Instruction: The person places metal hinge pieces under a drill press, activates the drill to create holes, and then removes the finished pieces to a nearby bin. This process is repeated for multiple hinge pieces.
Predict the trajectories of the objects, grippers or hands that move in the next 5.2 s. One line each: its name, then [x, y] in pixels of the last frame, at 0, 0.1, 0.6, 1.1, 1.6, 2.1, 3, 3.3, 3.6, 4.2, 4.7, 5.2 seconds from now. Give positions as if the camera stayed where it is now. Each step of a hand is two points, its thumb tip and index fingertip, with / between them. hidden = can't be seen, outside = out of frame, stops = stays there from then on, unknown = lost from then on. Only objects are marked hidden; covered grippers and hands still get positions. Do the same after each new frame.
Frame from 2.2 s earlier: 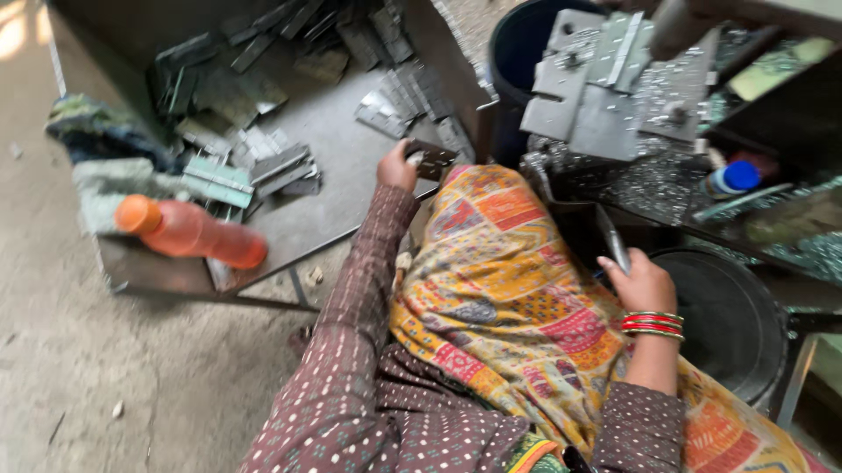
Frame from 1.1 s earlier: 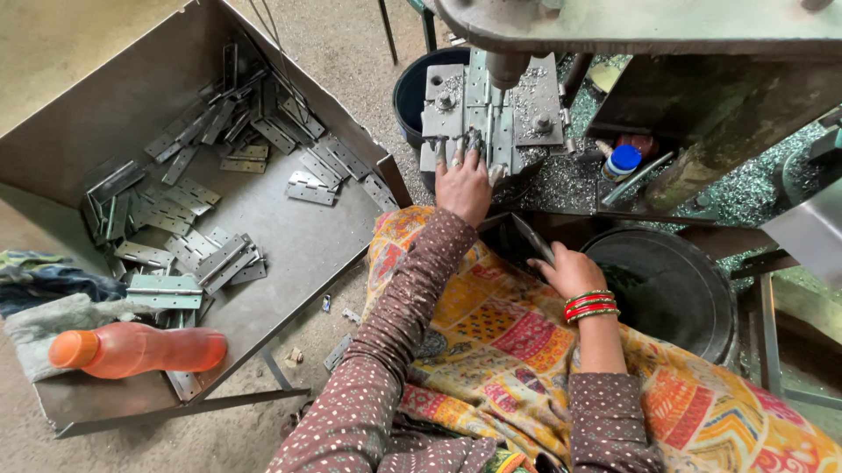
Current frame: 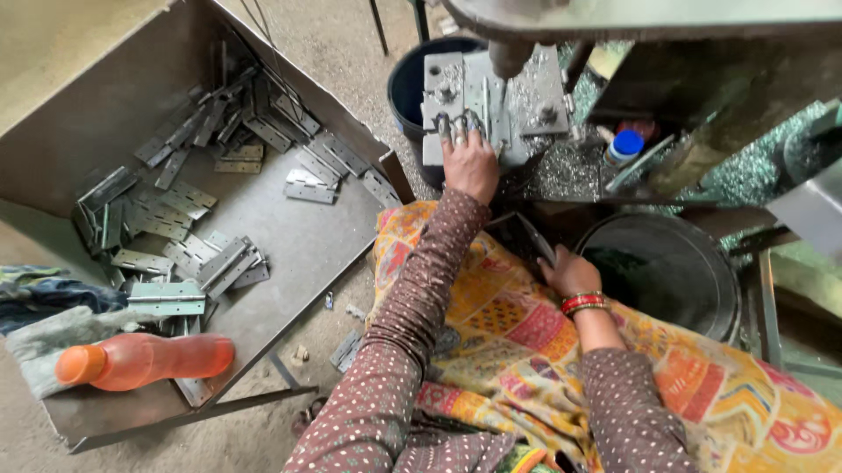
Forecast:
steel butt hinge: [484, 108] [484, 104] [487, 90] [487, 80] [485, 79] [488, 117] [463, 107] [470, 128] [488, 136] [488, 123] [485, 103] [489, 87]
left hand: [484, 152]/[481, 149] [484, 151]/[482, 150] [485, 144]/[483, 146] [485, 119]/[479, 126] [473, 118]/[472, 125] [487, 169]/[480, 161] [475, 126]/[473, 112] [477, 148]/[449, 125] [501, 165]/[477, 149] [491, 156]/[477, 141] [483, 138]/[479, 128] [491, 129]/[486, 129]
right hand: [533, 254]/[554, 255] [535, 257]/[556, 253] [534, 258]/[555, 254] [535, 258]/[554, 258] [531, 257]/[547, 257] [551, 223]/[565, 220] [547, 222]/[555, 225] [549, 221]/[556, 224] [546, 224]/[556, 226] [531, 257]/[551, 256] stops

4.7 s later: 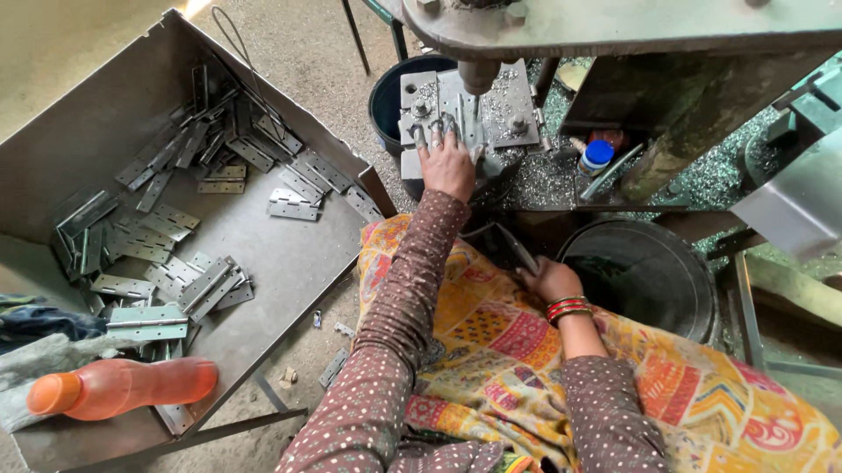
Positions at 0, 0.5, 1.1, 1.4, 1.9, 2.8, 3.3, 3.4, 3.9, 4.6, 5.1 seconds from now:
steel butt hinge: [462, 120] [464, 104] [461, 94] stops
steel butt hinge: hidden hidden hidden hidden hidden [292, 275] [268, 272] [278, 269] [291, 273] [304, 263] [427, 165]
small stack of steel hinges: [212, 288] [212, 288] [212, 288] [212, 288] [211, 291] [285, 280] [294, 287] stops
metal drill press lever handle: [517, 250] [519, 244] [519, 243] [528, 249] [558, 227] [551, 229] [542, 229] [541, 229] [541, 230] [526, 235] [518, 234]
left hand: [462, 153]/[457, 143] [468, 144]/[464, 144] [461, 141]/[458, 145] [463, 155]/[462, 150] [258, 291]/[221, 263] [294, 298]/[285, 273] [249, 272]/[249, 261] [260, 281]/[259, 267] [276, 283]/[271, 282] [301, 257]/[284, 257] [440, 195]/[437, 185]
right hand: [516, 266]/[534, 266] [514, 266]/[539, 266] [518, 265]/[539, 263] [520, 263]/[541, 259] [559, 244]/[583, 257] [552, 247]/[575, 258] [544, 247]/[568, 258] [542, 248]/[567, 258] [541, 247]/[569, 254] [528, 253]/[553, 258] [520, 251]/[544, 256]

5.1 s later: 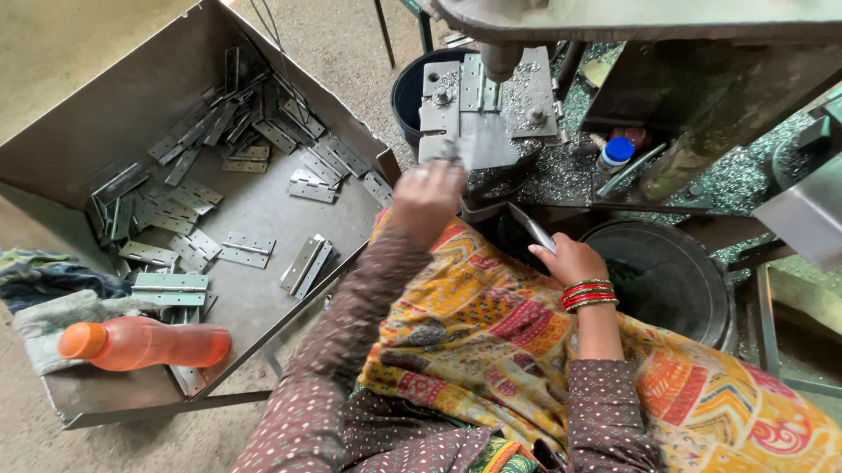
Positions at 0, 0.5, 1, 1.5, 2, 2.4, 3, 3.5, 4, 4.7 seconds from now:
steel butt hinge: [445, 151] [483, 139] [487, 135] [486, 132] [484, 117] [483, 119] [485, 97] [482, 89] [483, 104] [477, 141]
metal drill press lever handle: [531, 229] [530, 230] [535, 228] [534, 242] [533, 245] [531, 248] [531, 246] [533, 239] [530, 230] [530, 233]
left hand: [455, 182]/[453, 172] [490, 176]/[475, 173] [484, 177]/[480, 168] [478, 169]/[475, 166] [482, 162]/[479, 157] [483, 157]/[476, 154] [486, 145]/[481, 146] [476, 135]/[473, 137] [476, 154]/[476, 157] [468, 132]/[457, 122]
right hand: [532, 246]/[557, 253] [528, 251]/[551, 256] [536, 248]/[560, 253] [537, 264]/[555, 266] [532, 260]/[551, 254] [531, 263]/[548, 267] [529, 263]/[545, 269] [531, 263]/[557, 269] [541, 235]/[556, 238] [547, 227]/[555, 230]

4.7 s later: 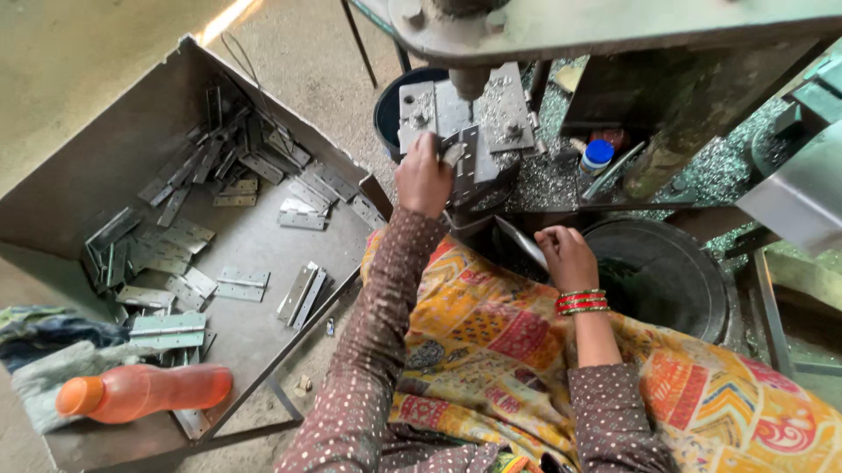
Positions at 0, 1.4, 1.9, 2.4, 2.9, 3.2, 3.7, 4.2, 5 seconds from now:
steel butt hinge: [458, 158] [465, 149] [466, 149] [466, 144] [464, 131] [463, 112] [462, 103] stops
left hand: [448, 149]/[436, 141] [470, 180]/[460, 168] [467, 175]/[459, 165] [466, 174]/[461, 168] [465, 168]/[461, 161] [470, 153]/[467, 153] [460, 143]/[461, 145] [462, 140]/[460, 145] [525, 283]/[530, 262]
right hand: [537, 234]/[546, 236] [527, 256]/[548, 251] [527, 262]/[551, 260] [531, 266]/[555, 264] [530, 268]/[555, 268] [523, 270]/[543, 270] [528, 270]/[551, 274] [524, 268]/[546, 271] [588, 193]/[590, 203]

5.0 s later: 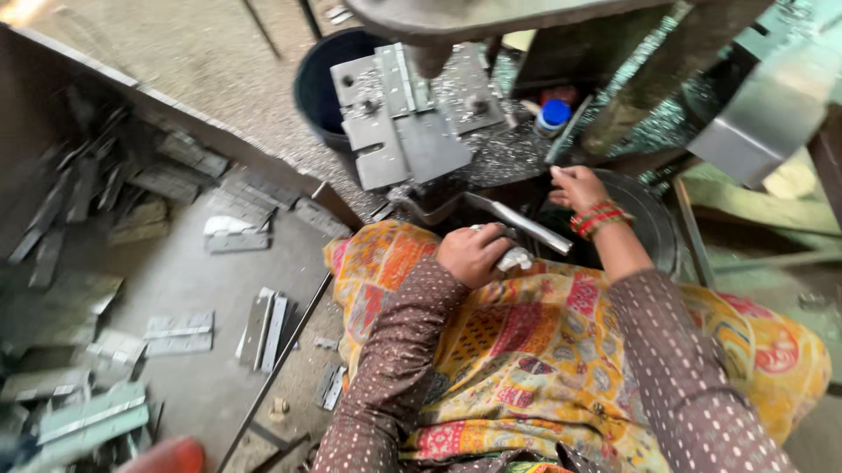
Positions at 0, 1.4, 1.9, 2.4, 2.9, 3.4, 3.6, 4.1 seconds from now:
long steel bolt: hidden [687, 182] [522, 205] [409, 150] [389, 140] [403, 152] [379, 136] [398, 156]
left hand: [507, 263]/[509, 242] [526, 233]/[522, 217] [538, 237]/[535, 219] [533, 237]/[531, 221] [534, 237]/[529, 226] [527, 237]/[520, 229] stops
right hand: [547, 157]/[547, 166] [671, 244]/[651, 265] [561, 246]/[570, 248] [429, 159]/[444, 142] [419, 149]/[431, 134] [428, 149]/[423, 141] [421, 137]/[396, 116] [410, 153]/[392, 142]

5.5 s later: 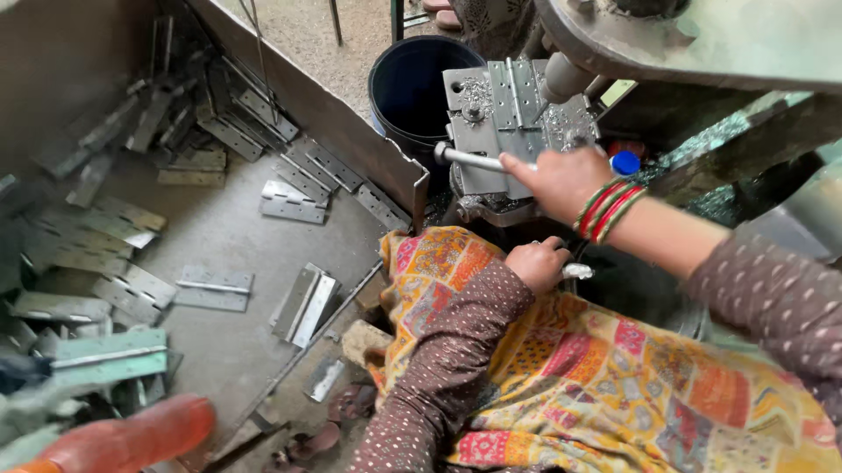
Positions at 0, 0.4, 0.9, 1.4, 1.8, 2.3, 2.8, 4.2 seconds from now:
long steel bolt: [497, 164] [499, 154] [473, 132] [469, 124] [470, 143] [467, 163] [686, 245] hidden
left hand: [571, 268]/[568, 259] [571, 271]/[568, 262] [574, 271]/[569, 261] [570, 272]/[565, 265] [575, 275]/[563, 266] [576, 269]/[566, 262] [556, 275]/[553, 271] [531, 277]/[531, 269]
right hand: [537, 175]/[499, 156] [523, 160]/[495, 147] [532, 150]/[496, 132] [506, 135]/[474, 121] [496, 151]/[465, 137] [491, 161]/[458, 158] [714, 299]/[737, 256] [660, 238]/[666, 214]

